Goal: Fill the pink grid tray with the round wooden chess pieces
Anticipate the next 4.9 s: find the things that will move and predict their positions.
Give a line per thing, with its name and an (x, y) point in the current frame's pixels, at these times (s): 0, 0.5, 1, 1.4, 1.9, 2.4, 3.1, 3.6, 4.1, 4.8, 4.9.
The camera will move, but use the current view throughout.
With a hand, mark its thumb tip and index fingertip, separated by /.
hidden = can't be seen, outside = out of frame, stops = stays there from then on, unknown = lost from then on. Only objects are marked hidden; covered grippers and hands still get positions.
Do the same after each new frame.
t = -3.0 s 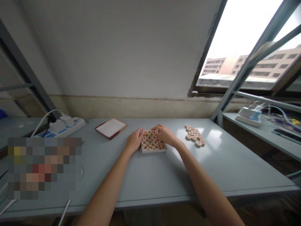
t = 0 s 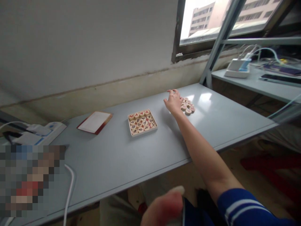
round wooden chess piece: hidden hidden hidden hidden hidden hidden (159, 103) (135, 114) (140, 112) hidden hidden
right hand: (167, 99)/(169, 92) (150, 109)/(146, 100) (149, 114)/(144, 110) (148, 114)/(146, 111) (149, 114)/(145, 109) (168, 97)/(169, 93) (158, 102)/(156, 100) (137, 116)/(133, 113) (140, 117)/(142, 115) (144, 110)/(145, 110) (153, 103)/(153, 103)

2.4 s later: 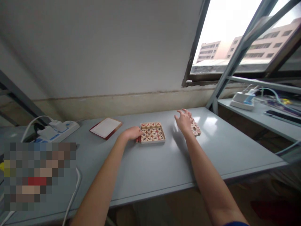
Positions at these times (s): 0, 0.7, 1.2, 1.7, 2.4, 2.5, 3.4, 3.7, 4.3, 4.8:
round wooden chess piece: hidden (167, 120) (145, 127) (149, 126) hidden hidden hidden hidden hidden hidden
round wooden chess piece: hidden hidden (176, 123) (176, 123) (176, 123) (174, 123) (150, 125) (149, 125) hidden hidden
left hand: (142, 135)/(140, 143) (145, 131)/(143, 138) (144, 131)/(144, 137) (144, 131)/(143, 137) (144, 132)/(144, 137) (144, 132)/(143, 138) (142, 125)/(141, 127) (143, 127)/(141, 130) (140, 127)/(140, 128) (138, 130)/(140, 124)
right hand: (176, 117)/(177, 113) (166, 119)/(165, 117) (146, 129)/(143, 125) (148, 130)/(150, 129) (153, 124)/(154, 125) (162, 120)/(162, 119) (153, 126)/(151, 123) (152, 128)/(150, 125) (183, 119)/(187, 116) (168, 123)/(165, 120)

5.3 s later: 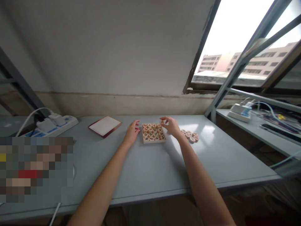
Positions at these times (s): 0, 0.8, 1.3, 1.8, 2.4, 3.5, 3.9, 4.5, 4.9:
round wooden chess piece: hidden (170, 131) (166, 130) (166, 128) (160, 127) (156, 127) hidden hidden hidden
round wooden chess piece: hidden hidden hidden hidden hidden hidden (167, 133) (163, 126) (148, 130)
right hand: (162, 124)/(160, 121) (170, 128)/(170, 124) (166, 132)/(166, 128) (170, 131)/(164, 128) (162, 130)/(160, 126) (157, 131)/(155, 127) (165, 129)/(165, 124) (162, 127)/(164, 124) (149, 135)/(146, 129)

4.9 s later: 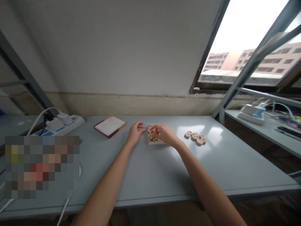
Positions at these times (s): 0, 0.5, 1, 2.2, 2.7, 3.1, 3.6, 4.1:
round wooden chess piece: (187, 136) (187, 136) (183, 134) (160, 131) (159, 130) (160, 130) (165, 131) hidden
right hand: (153, 136)/(151, 129) (154, 134)/(151, 128) (183, 136)/(183, 132) (161, 134)/(159, 130) (159, 135)/(158, 131) (159, 136)/(157, 130) (166, 131)/(164, 126) (178, 130)/(176, 130)

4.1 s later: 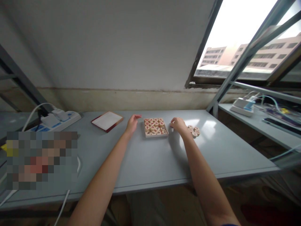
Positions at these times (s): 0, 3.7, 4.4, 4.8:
round wooden chess piece: hidden (186, 127) (162, 125) (162, 125)
left hand: (138, 119)/(140, 117) (143, 116)/(141, 111) (135, 124)/(136, 118) (139, 123)/(138, 119)
right hand: (174, 124)/(172, 123) (185, 127)/(184, 124) (163, 128)/(161, 124) (164, 129)/(162, 125)

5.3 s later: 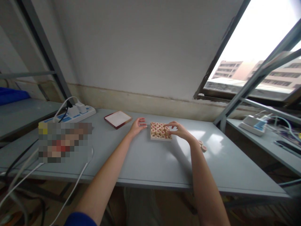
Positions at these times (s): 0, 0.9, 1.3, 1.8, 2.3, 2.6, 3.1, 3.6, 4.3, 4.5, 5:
round wooden chess piece: hidden hidden hidden (185, 129) (178, 130) (161, 131) (154, 134) stops
round wooden chess piece: hidden hidden hidden hidden hidden (180, 125) (180, 125) (180, 125) (174, 129) (173, 131) (162, 133)
left hand: (148, 127)/(145, 120) (145, 120)/(144, 120) (146, 125)/(143, 120) (146, 126)/(144, 121) (145, 127)/(147, 123) (145, 128)/(148, 124) (145, 128)/(149, 123) (147, 128)/(151, 121) (148, 129)/(151, 123) stops
right hand: (167, 132)/(164, 126) (193, 143)/(194, 134) (195, 143)/(195, 135) (183, 129)/(181, 128) (177, 128)/(175, 127) (162, 132)/(160, 127) (158, 136)/(155, 132) (183, 128)/(182, 128) (175, 131)/(174, 129) (174, 131)/(174, 130) (163, 137)/(161, 133)

